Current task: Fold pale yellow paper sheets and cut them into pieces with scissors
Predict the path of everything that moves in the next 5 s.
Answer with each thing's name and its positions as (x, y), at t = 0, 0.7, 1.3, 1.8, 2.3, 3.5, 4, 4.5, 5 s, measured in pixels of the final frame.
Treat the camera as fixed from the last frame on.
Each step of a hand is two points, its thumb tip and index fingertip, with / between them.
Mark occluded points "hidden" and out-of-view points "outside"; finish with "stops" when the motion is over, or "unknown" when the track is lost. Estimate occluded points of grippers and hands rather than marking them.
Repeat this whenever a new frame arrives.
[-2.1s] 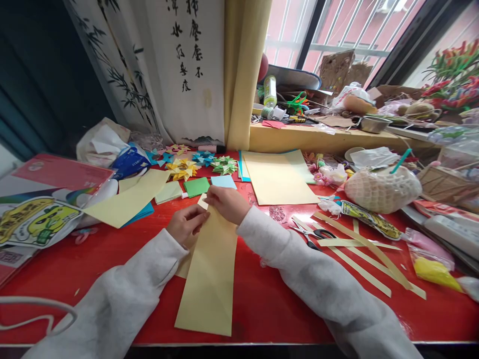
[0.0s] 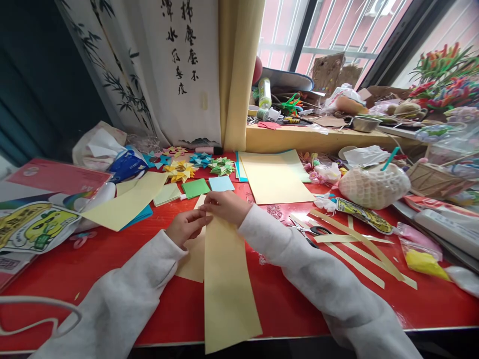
creased pale yellow paper sheet: (227, 273) (213, 251) (228, 251) (234, 233) (248, 205) (225, 279) (229, 263) (229, 249) (229, 264)
left hand: (211, 218)/(207, 224) (210, 217)/(212, 219) (219, 226)/(223, 227) (218, 226)/(223, 227) (217, 227)/(223, 230) (214, 218)/(213, 218) (205, 213)/(201, 216) (213, 218)/(208, 222) (208, 214)/(205, 229)
right hand: (203, 206)/(208, 208) (213, 191)/(219, 194) (235, 195)/(239, 196) (235, 176)/(243, 185) (261, 152)/(267, 164) (213, 214)/(214, 214) (198, 208)/(204, 210) (210, 190)/(215, 194) (201, 205)/(206, 208)

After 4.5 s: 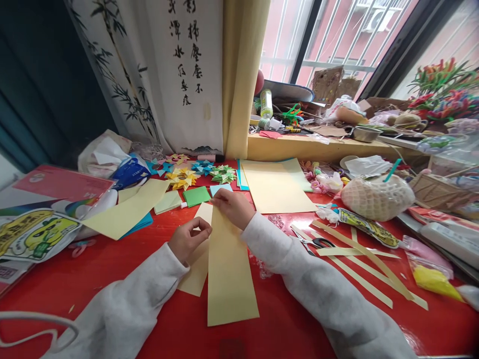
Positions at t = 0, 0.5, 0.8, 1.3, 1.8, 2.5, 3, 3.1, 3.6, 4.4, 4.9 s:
creased pale yellow paper sheet: (230, 261) (229, 277) (221, 256) (229, 234) (247, 215) (239, 278) (226, 283) (226, 283) (208, 283) (212, 267) (225, 242)
left hand: (214, 228)/(209, 232) (208, 224)/(206, 239) (212, 228)/(215, 233) (213, 231)/(220, 229) (217, 238)/(223, 238) (212, 224)/(216, 227) (211, 224)/(213, 223) (210, 224)/(212, 223) (207, 221)/(208, 221) (210, 225)/(209, 229) (214, 230)/(213, 235)
right hand: (211, 199)/(216, 204) (202, 214)/(208, 217) (215, 195)/(219, 201) (236, 178)/(238, 185) (261, 165)/(263, 171) (221, 213)/(224, 216) (209, 219)/(213, 219) (207, 217)/(213, 218) (204, 212)/(210, 215) (214, 199)/(218, 204) (236, 180)/(242, 186)

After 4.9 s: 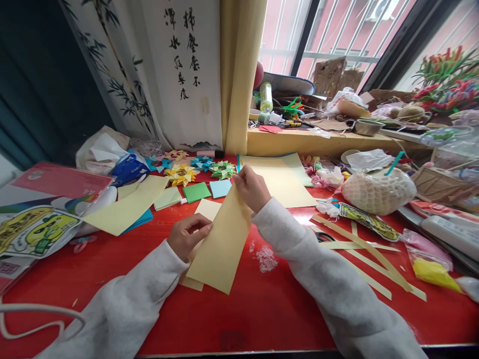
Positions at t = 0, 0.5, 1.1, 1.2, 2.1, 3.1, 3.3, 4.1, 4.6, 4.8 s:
creased pale yellow paper sheet: (225, 237) (245, 211) (249, 223) (242, 234) (209, 281) (231, 232) (243, 219) (237, 205) (239, 234) (246, 239)
left hand: (213, 226)/(213, 230) (215, 232)/(215, 236) (214, 262)/(215, 267) (208, 252)/(207, 259) (209, 220)/(209, 219) (215, 229)/(215, 234) (215, 231)/(215, 235) (212, 223)/(206, 208) (223, 237)/(234, 242) (224, 238)/(233, 229)
right hand: (234, 176)/(241, 181) (265, 155)/(272, 161) (257, 171)/(259, 175) (248, 181)/(252, 185) (202, 214)/(212, 213) (237, 175)/(249, 180) (250, 164)/(263, 170) (236, 165)/(255, 170) (265, 195)/(268, 201) (265, 199)/(276, 209)

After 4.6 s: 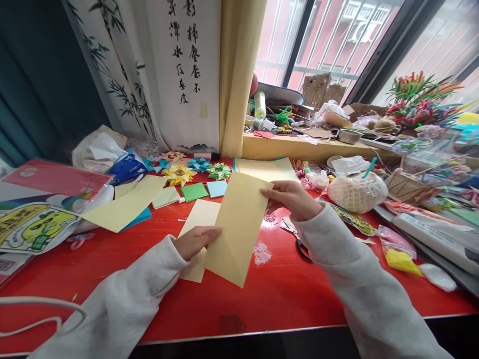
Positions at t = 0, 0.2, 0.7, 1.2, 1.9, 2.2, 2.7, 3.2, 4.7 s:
creased pale yellow paper sheet: (238, 226) (244, 230) (246, 264) (249, 262) (257, 263) (257, 261) (245, 271) (243, 231) (242, 303)
left hand: (223, 229)/(232, 235) (224, 231)/(232, 223) (218, 222)/(218, 203) (221, 231)/(226, 214) (226, 235)/(226, 236) (218, 228)/(221, 236) (214, 235)/(222, 228) (217, 267)/(234, 269) (231, 252)/(231, 258)
right hand: (261, 191)/(263, 197) (261, 194)/(271, 204) (238, 213)/(253, 217) (236, 214)/(235, 214) (240, 212)/(236, 217) (241, 226)/(242, 231) (253, 237)/(243, 234) unknown

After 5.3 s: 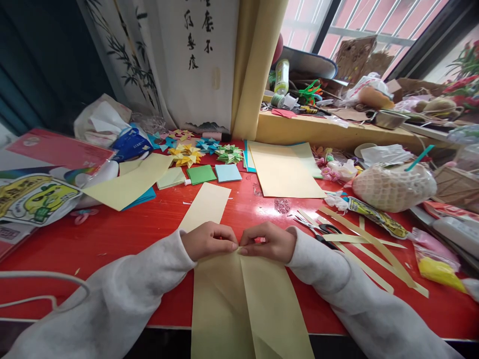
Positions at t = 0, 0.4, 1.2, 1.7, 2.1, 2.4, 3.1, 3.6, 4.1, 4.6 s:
creased pale yellow paper sheet: (246, 302) (246, 303) (255, 291) (250, 271) (247, 262) (246, 261) (250, 262) (249, 247) (251, 249) (253, 249)
narrow pale yellow paper rectangle: (204, 214) (204, 214) (203, 223) (186, 216) stops
left hand: (239, 247)/(235, 253) (239, 246)/(234, 252) (223, 229)/(225, 212) (224, 234)/(225, 210) unknown
right hand: (241, 253)/(243, 255) (240, 252)/(242, 254) (252, 233)/(254, 236) (248, 211)/(245, 211) (245, 232)/(243, 209) (244, 230)/(243, 209) (244, 230)/(244, 208) (245, 226)/(248, 199) (248, 225)/(246, 206) (247, 223)/(245, 204)

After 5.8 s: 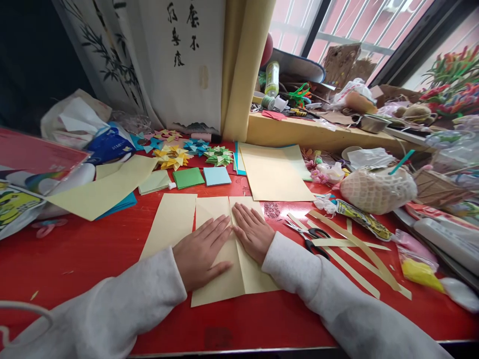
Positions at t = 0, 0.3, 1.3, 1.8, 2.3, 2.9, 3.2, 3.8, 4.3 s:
creased pale yellow paper sheet: (236, 244) (235, 242) (235, 242) (229, 235) stops
left hand: (230, 261)/(231, 226) (227, 263)/(231, 227) (230, 259)/(225, 220) (222, 248)/(222, 216) (225, 247)/(221, 216) (223, 251)/(226, 223) (223, 251)/(226, 223) (224, 255)/(223, 223) (227, 267)/(224, 228)
right hand: (234, 226)/(234, 208) (235, 234)/(229, 217) (235, 232)/(233, 212) (231, 236)/(230, 214) unknown

